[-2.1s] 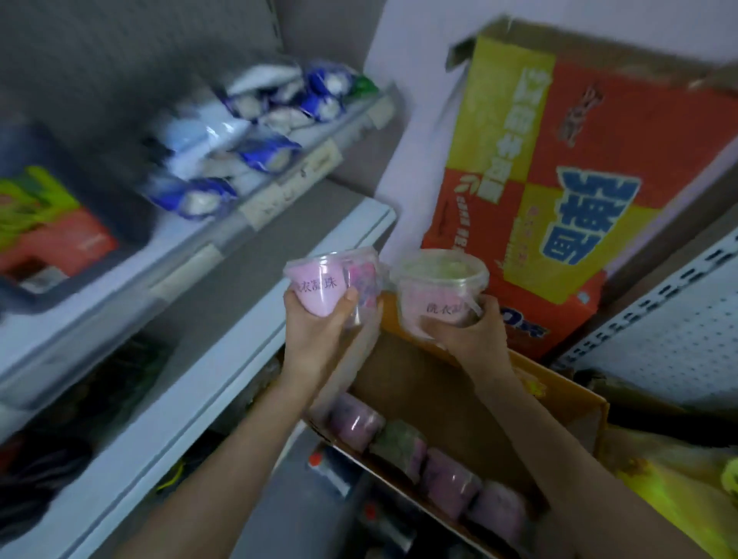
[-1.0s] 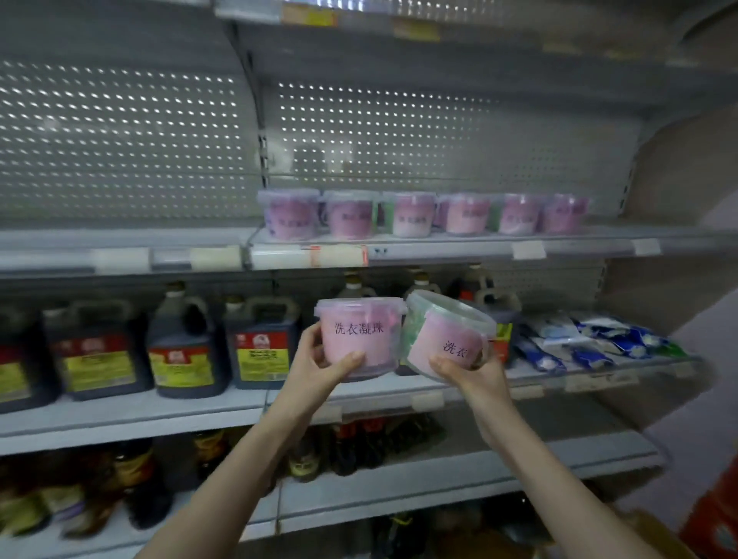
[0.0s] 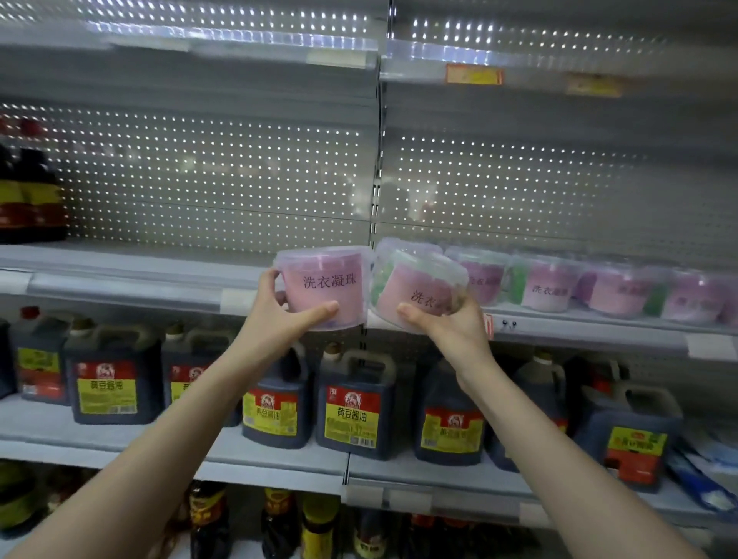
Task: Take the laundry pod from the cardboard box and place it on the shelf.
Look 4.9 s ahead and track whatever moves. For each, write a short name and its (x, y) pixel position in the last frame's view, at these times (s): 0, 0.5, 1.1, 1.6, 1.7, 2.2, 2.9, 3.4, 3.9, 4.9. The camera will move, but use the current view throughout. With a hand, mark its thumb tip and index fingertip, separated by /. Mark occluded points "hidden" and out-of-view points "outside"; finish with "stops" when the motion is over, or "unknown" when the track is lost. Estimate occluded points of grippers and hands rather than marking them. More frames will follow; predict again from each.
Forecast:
pink laundry pod tub: (325, 287) (228, 221) (231, 218) (243, 210) (241, 209) (239, 207) (251, 222) (303, 233) (335, 253) (350, 251)
green laundry pod tub with pink label: (419, 289) (326, 236) (322, 254) (329, 253) (335, 251) (343, 247) (348, 249) (348, 249) hidden hidden
left hand: (341, 309)/(294, 264) (241, 240)/(207, 206) (225, 229)/(220, 206) (240, 221)/(233, 197) (238, 221)/(231, 198) (235, 219)/(233, 197) (247, 236)/(250, 216) (306, 247)/(299, 231) (332, 270)/(332, 258) (342, 262)/(328, 233)
right hand: (397, 309)/(429, 278) (301, 249)/(348, 227) (313, 257)/(339, 251) (311, 244)/(354, 223) (317, 240)/(357, 224) (325, 234)/(360, 224) (315, 241)/(331, 231) (343, 263)/(350, 249) (375, 262)/(374, 247) (401, 277)/(397, 251)

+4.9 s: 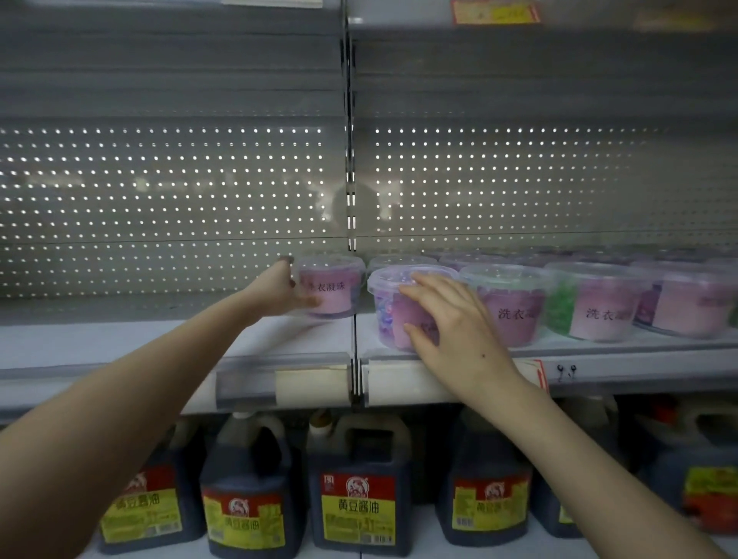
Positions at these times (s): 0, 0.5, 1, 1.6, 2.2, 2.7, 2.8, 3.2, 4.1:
left hand: (320, 302)/(296, 263) (329, 366)/(335, 330) outside outside outside outside outside outside outside
right hand: (410, 324)/(399, 286) (485, 451)/(468, 395) outside unknown

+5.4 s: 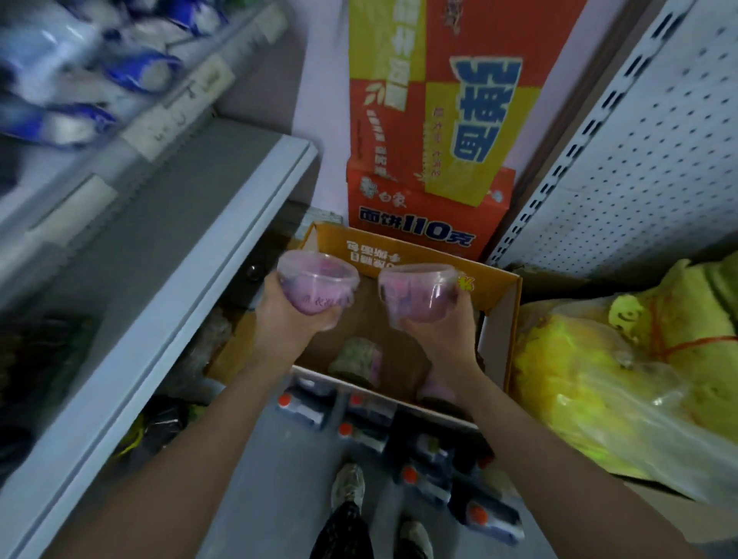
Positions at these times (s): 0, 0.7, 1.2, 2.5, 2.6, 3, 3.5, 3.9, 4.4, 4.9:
pink and blue laundry pod tub: (417, 294) (276, 257) hidden hidden hidden hidden hidden hidden hidden hidden
pink and purple laundry pod tub: (317, 285) outside hidden hidden hidden hidden hidden hidden hidden hidden
left hand: (343, 310)/(295, 271) outside unknown
right hand: (397, 319)/(434, 287) (239, 348)/(323, 188) unknown

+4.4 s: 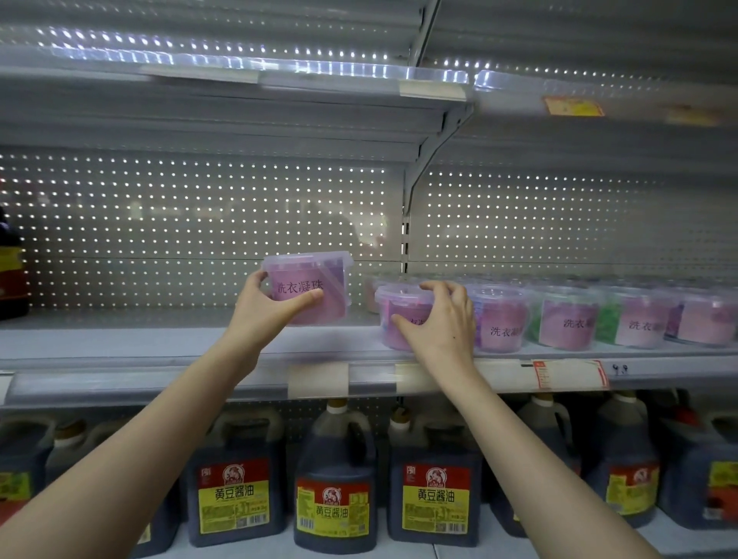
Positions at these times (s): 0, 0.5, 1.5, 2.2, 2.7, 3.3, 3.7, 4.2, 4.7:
pink and purple laundry pod tub: (308, 287) (312, 287) (335, 301) (337, 296) (340, 296) (340, 296) (340, 296) hidden hidden
left hand: (327, 296)/(280, 268) (326, 293)/(284, 260) (337, 300)/(309, 277) (324, 284)/(306, 266) (329, 292)/(320, 273) (363, 363)/(367, 333) (461, 516)/(467, 471) outside outside
right hand: (394, 314)/(423, 282) (398, 314)/(410, 288) (384, 302)/(393, 297) (385, 303)/(394, 298) (385, 306)/(396, 291) (471, 380)/(469, 356) outside outside unknown

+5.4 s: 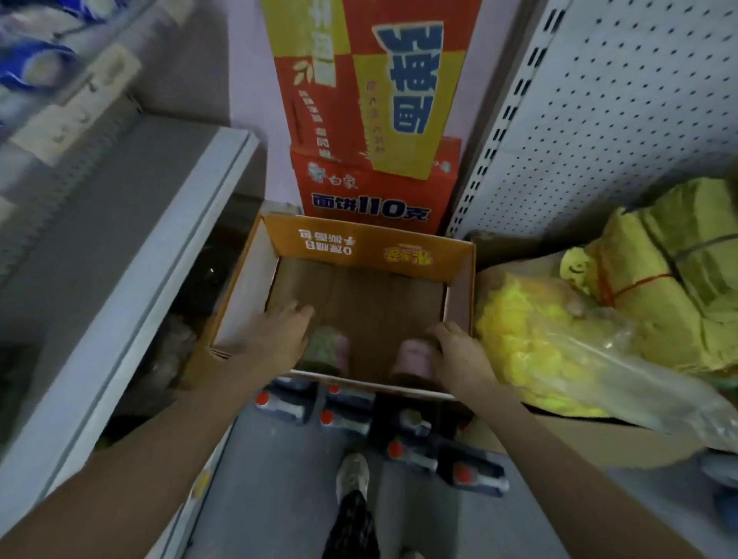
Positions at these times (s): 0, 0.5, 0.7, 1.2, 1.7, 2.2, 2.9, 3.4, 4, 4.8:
green laundry pod tub with pink label: (325, 350) (325, 350) (325, 350) (327, 354) (330, 321) (308, 274) outside hidden hidden hidden
green laundry pod tub with pink label: (416, 361) (416, 361) (416, 361) (415, 367) (402, 328) (390, 281) (337, 302) hidden hidden hidden
left hand: (304, 333)/(313, 312) (312, 335)/(340, 319) (311, 346)/(348, 332) (316, 347)/(353, 339) (328, 345)/(325, 304) (319, 306)/(286, 262) (71, 474)/outside unknown
right hand: (438, 351)/(425, 329) (405, 360)/(401, 337) (402, 366)/(396, 341) (426, 367)/(395, 349) (407, 346)/(412, 314) (382, 314)/(411, 270) (296, 418)/(376, 242) unknown

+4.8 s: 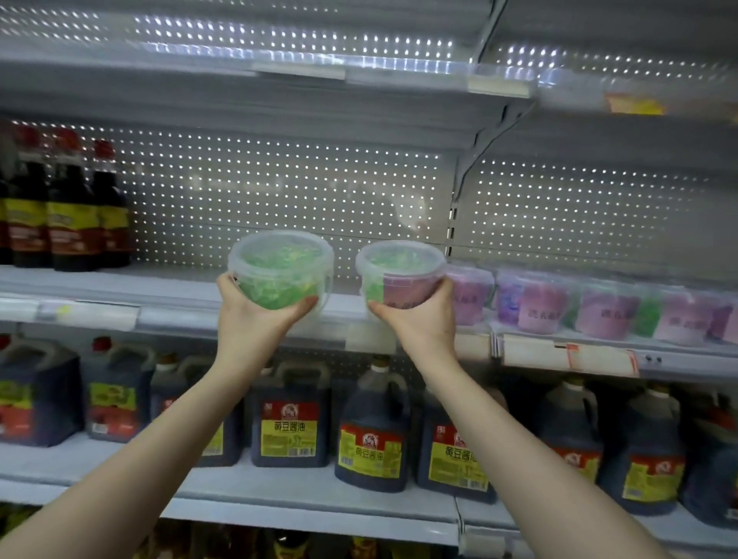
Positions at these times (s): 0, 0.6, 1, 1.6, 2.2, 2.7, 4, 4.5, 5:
green laundry pod tub with pink label: (281, 273) (268, 261) (279, 255) (292, 250) (294, 249) (307, 262) (397, 289) (387, 278) (384, 289)
green laundry pod tub with pink label: (401, 275) (372, 279) (371, 283) (379, 275) (382, 273) (383, 275) hidden hidden hidden
left hand: (313, 297)/(251, 265) (291, 284)/(245, 251) (302, 280)/(257, 241) (310, 273)/(270, 236) (313, 272)/(275, 234) (326, 274)/(286, 246) (361, 281)/(358, 271) (298, 280)/(300, 270) (315, 286)/(317, 270)
right hand: (368, 303)/(430, 273) (342, 287)/(411, 272) (361, 283)/(389, 259) (369, 276)/(392, 264) (377, 278)/(390, 269) (391, 270)/(395, 259) (393, 316)/(410, 281) (363, 294)/(422, 268) (371, 296)/(434, 264)

